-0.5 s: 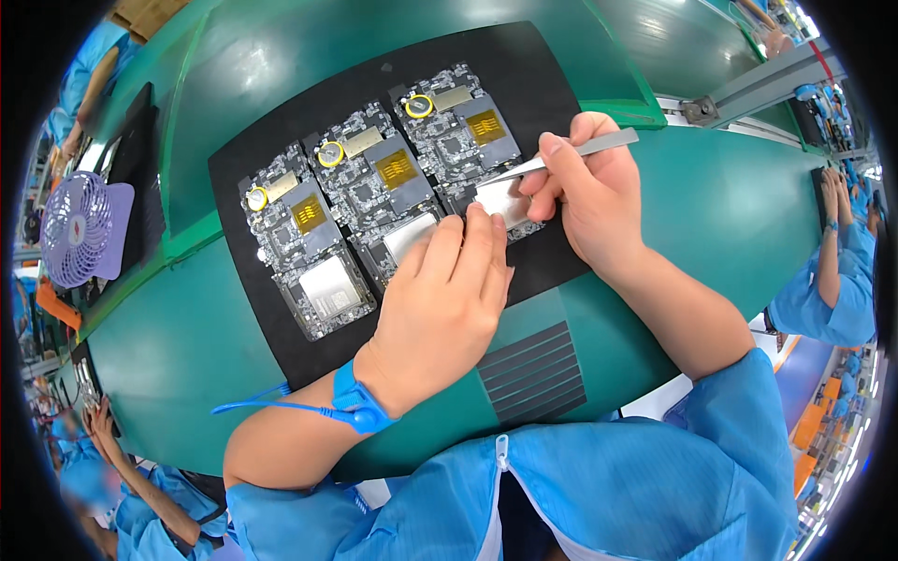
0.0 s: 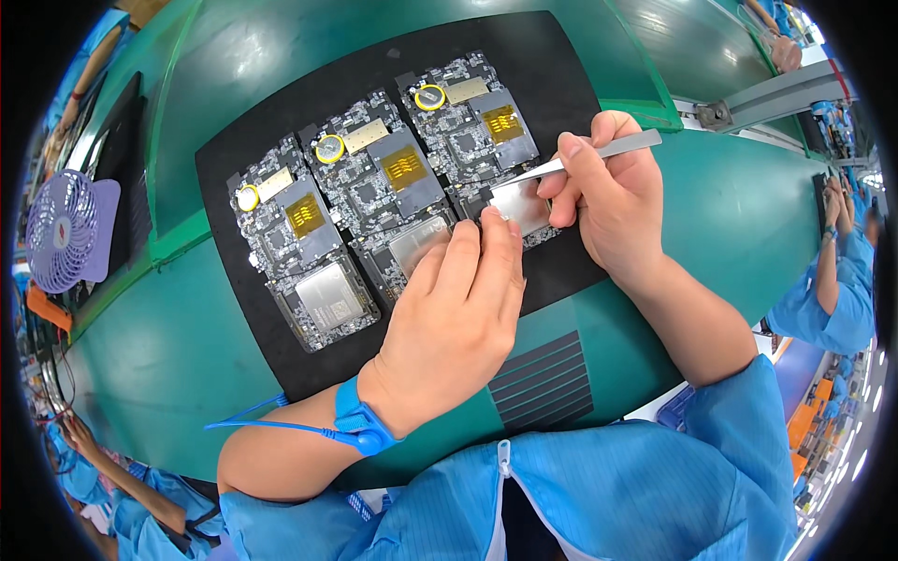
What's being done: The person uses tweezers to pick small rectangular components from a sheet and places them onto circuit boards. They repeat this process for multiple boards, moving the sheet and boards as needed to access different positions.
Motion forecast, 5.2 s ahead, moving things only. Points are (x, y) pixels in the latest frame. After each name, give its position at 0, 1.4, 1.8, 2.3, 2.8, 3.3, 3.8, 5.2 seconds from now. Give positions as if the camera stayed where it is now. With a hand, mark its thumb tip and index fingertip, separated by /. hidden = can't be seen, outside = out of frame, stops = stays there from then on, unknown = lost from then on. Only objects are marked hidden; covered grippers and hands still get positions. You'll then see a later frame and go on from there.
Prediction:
metal tweezers: (575, 160) (582, 199) (632, 206) (574, 335) (575, 337) (501, 169) (489, 188) (498, 210)
small black rectangular pad: (480, 195) (476, 208) stops
small black rectangular pad: hidden hidden hidden (489, 360) (488, 353) (394, 222) (394, 241) (386, 236)
left hand: (493, 289)/(509, 231) (498, 293)/(511, 233) (481, 364)/(496, 329) (468, 417)/(491, 380) (469, 419)/(495, 381) (420, 331)/(417, 282) (410, 322)/(409, 275) (409, 324)/(409, 271)
right hand: (570, 137)/(588, 135) (545, 185)/(577, 172) (625, 194)/(639, 182) (556, 332)/(573, 319) (558, 334)/(578, 321) (492, 156)/(515, 144) (467, 174)/(493, 159) (466, 203)/(498, 182)

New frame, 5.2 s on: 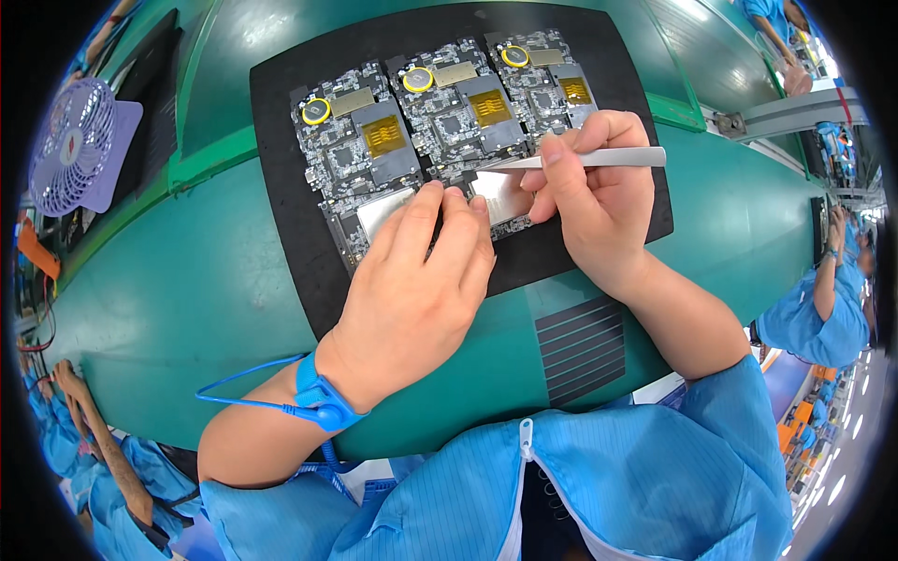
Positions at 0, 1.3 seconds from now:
metal tweezers: (572, 160) (646, 290)
left hand: (463, 267)/(472, 211) (514, 390)/(553, 348)
right hand: (545, 149)/(574, 137) (652, 265)/(660, 259)

